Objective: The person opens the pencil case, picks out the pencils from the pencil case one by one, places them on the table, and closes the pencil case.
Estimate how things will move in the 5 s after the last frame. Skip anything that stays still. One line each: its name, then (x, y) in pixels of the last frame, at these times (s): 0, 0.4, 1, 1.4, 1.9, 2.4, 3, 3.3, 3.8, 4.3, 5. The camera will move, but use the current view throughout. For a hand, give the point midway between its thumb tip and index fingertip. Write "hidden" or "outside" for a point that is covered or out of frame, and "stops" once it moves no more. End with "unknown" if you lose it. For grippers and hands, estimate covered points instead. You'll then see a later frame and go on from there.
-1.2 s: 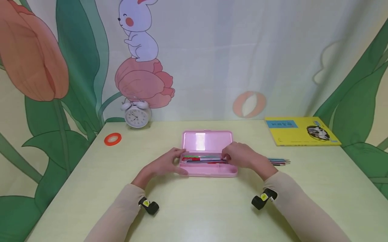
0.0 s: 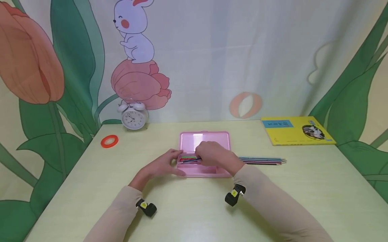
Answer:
dark blue pencil with white eraser: (200, 159) (206, 158) (245, 156) (261, 158) (264, 168) (264, 169) (261, 165) (261, 165) (259, 165) (258, 165) hidden
right hand: (200, 158) (207, 155) (242, 155) (258, 158) (261, 166) (258, 165) (257, 163) (256, 163) (254, 162) (244, 157) (225, 157)

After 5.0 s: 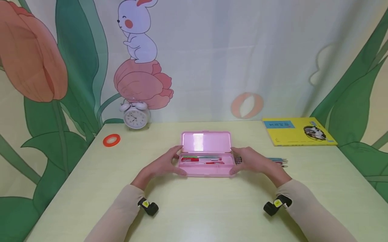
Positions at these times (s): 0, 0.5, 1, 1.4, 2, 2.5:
right hand: (226, 156) (228, 149) (227, 150) (224, 155) (222, 159) (223, 160)

